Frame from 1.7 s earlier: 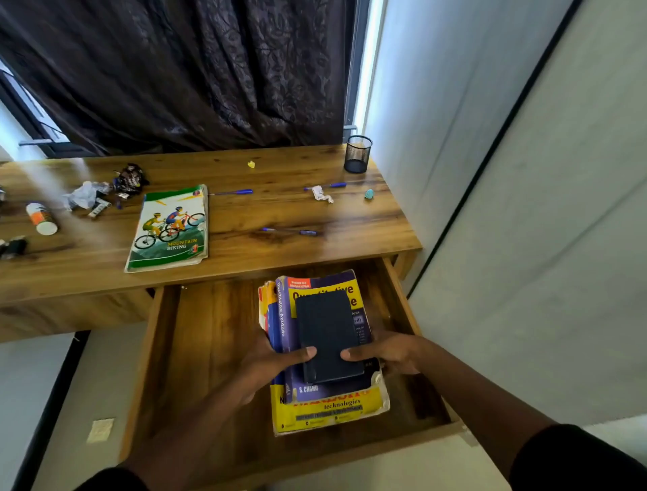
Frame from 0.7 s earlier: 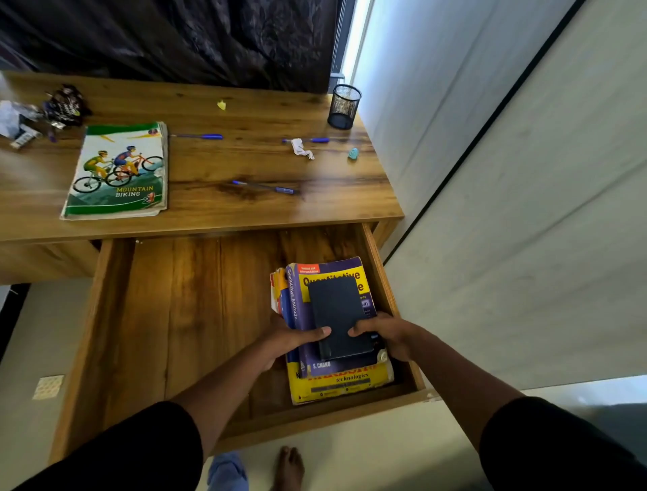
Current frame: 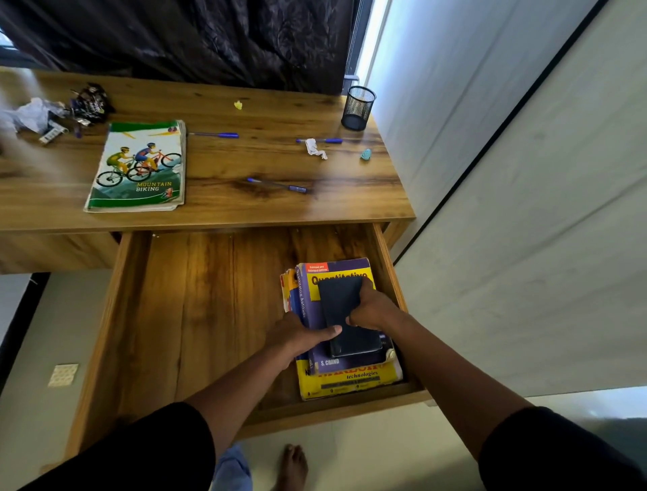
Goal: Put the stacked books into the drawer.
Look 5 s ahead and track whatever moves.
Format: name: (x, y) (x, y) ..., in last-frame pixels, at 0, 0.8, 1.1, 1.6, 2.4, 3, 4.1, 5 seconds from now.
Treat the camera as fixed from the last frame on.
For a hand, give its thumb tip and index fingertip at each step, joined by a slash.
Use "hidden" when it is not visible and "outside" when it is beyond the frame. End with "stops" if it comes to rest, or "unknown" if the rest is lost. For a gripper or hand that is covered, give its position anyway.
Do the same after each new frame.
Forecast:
green Mountain Biking book: (139, 166) (139, 166) (138, 161) (142, 164) (200, 243) (240, 323) stops
wooden drawer: (248, 332) (248, 332) (248, 332) (248, 332) (248, 332) (248, 332) (248, 332) (267, 319)
left hand: (339, 329)/(312, 325) (174, 224)/(171, 219) (116, 197)/(99, 194) (114, 185)/(109, 186) (168, 289)/(170, 258) (211, 333)/(201, 328) (283, 443)/(276, 391) (271, 422)/(262, 382)
right hand: (348, 325)/(362, 280) (223, 233)/(231, 212) (178, 199)/(182, 186) (176, 190)/(187, 188) (238, 243)/(237, 237) (274, 324)/(275, 316) (279, 415)/(284, 397) (294, 416)/(284, 394)

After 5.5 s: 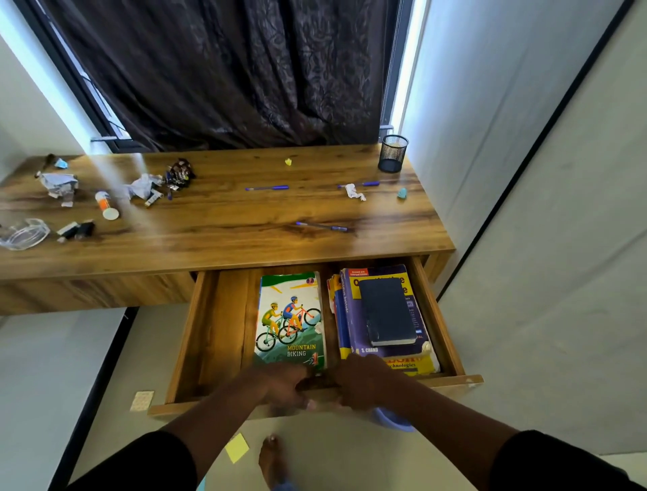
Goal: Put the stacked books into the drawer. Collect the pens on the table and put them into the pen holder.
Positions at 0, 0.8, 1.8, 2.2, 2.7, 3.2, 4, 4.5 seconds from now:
wooden drawer: (313, 339) (312, 314) (312, 291) (311, 290) (317, 289) hidden hidden hidden
blue pen: (323, 227) (323, 227) (323, 227) (323, 227) (323, 227) (325, 227) (315, 195) (309, 198)
blue pen: (361, 184) (361, 184) (361, 184) (361, 184) (361, 184) (361, 184) (374, 182) (355, 190)
left hand: (317, 404)/(312, 378) (310, 332)/(305, 265) (303, 280)/(298, 249) (286, 278)/(293, 265) (295, 242)/(292, 263) (309, 222)/(302, 226) (320, 187)/(323, 191) (316, 188)/(317, 191)
right hand: (339, 398)/(326, 377) (326, 330)/(326, 267) (326, 280)/(324, 249) (331, 273)/(326, 257) (329, 263)/(326, 254) (334, 227)/(335, 213) (337, 175)/(334, 175) (370, 175)/(365, 170)

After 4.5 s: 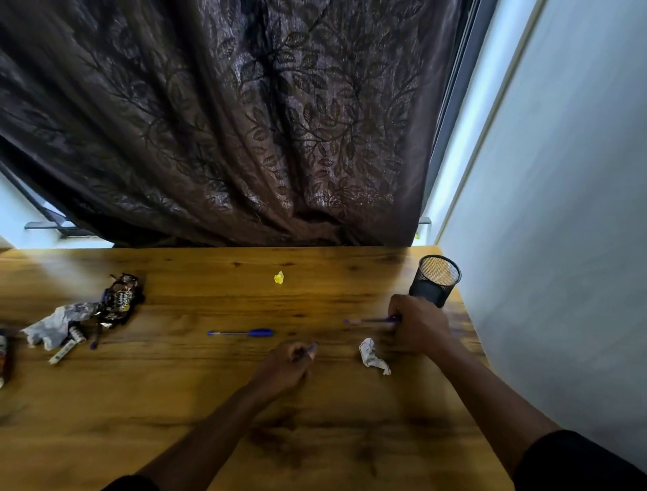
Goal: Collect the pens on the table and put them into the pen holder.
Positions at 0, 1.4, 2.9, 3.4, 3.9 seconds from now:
blue pen: (374, 321) (242, 324) hidden hidden hidden
blue pen: (243, 333) (171, 361) hidden hidden hidden
blue pen: (100, 324) (100, 324) (100, 324) (123, 318) (83, 366)
bunch of pens: hidden hidden outside (38, 408) (80, 372)
left hand: (313, 352)/(315, 352) (159, 325)/(181, 339) outside/(25, 397) (35, 362)/(70, 370) (70, 329)/(108, 339)
right hand: (399, 322)/(392, 314) (233, 326)/(233, 325) (93, 282)/(103, 278) (109, 284)/(120, 281) (63, 319)/(67, 315)

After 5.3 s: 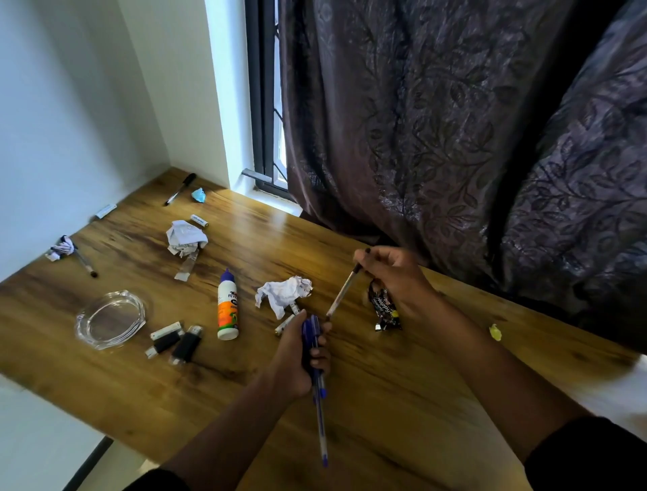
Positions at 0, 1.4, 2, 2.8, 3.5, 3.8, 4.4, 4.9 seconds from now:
black pen: (84, 261) (84, 261) (84, 261) (84, 261) (75, 251) (103, 225) (117, 253) hidden
bunch of pens: (315, 370) (342, 366) (314, 376) (98, 310) (57, 297) (83, 282) (115, 257) (103, 265)
left hand: (310, 313)/(332, 331) (322, 306)/(328, 328) (326, 333)/(328, 362) (101, 276)/(97, 287) (50, 265)/(66, 265) (72, 247)/(89, 251) (111, 226)/(114, 231) (106, 233)/(101, 241)
right hand: (356, 253)/(355, 263) (374, 339)/(354, 328) (334, 352)/(320, 355) (129, 265)/(125, 259) (92, 262)/(101, 255) (117, 248)/(128, 248) (128, 246)/(139, 253) (170, 200)/(162, 194)

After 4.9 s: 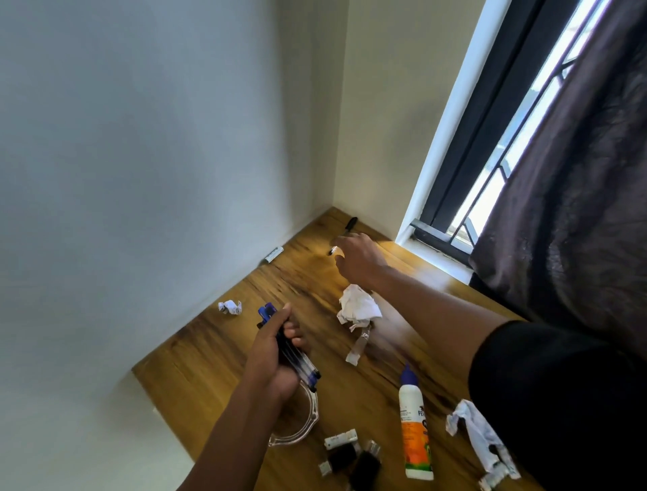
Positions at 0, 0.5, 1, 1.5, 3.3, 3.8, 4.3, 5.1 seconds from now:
black pen: (345, 232) (328, 245) (363, 258) (490, 454) hidden hidden hidden hidden
bunch of pens: (289, 347) (304, 356) (355, 361) (501, 454) hidden hidden hidden hidden
left hand: (294, 306)/(291, 318) (307, 315)/(308, 323) (344, 313)/(363, 317) (514, 418)/(519, 435) unknown
right hand: (340, 256)/(331, 245) (350, 262)/(343, 265) (384, 290)/(380, 278) (520, 487)/(507, 465) outside unknown

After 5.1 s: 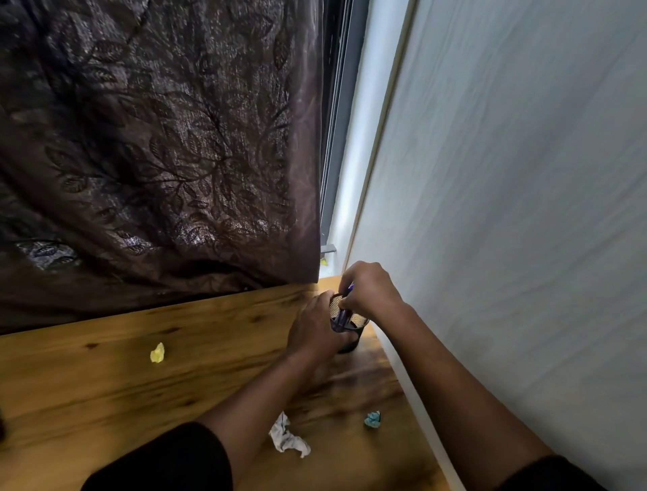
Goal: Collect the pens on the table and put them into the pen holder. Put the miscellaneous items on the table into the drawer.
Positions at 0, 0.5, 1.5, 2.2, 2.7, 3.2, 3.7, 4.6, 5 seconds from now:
left hand: (359, 335)/(335, 297) (355, 329)/(332, 290) outside/(153, 425) outside outside outside outside outside outside
right hand: (342, 304)/(339, 297) (344, 306)/(340, 292) (187, 464)/(185, 420) outside outside outside outside outside outside

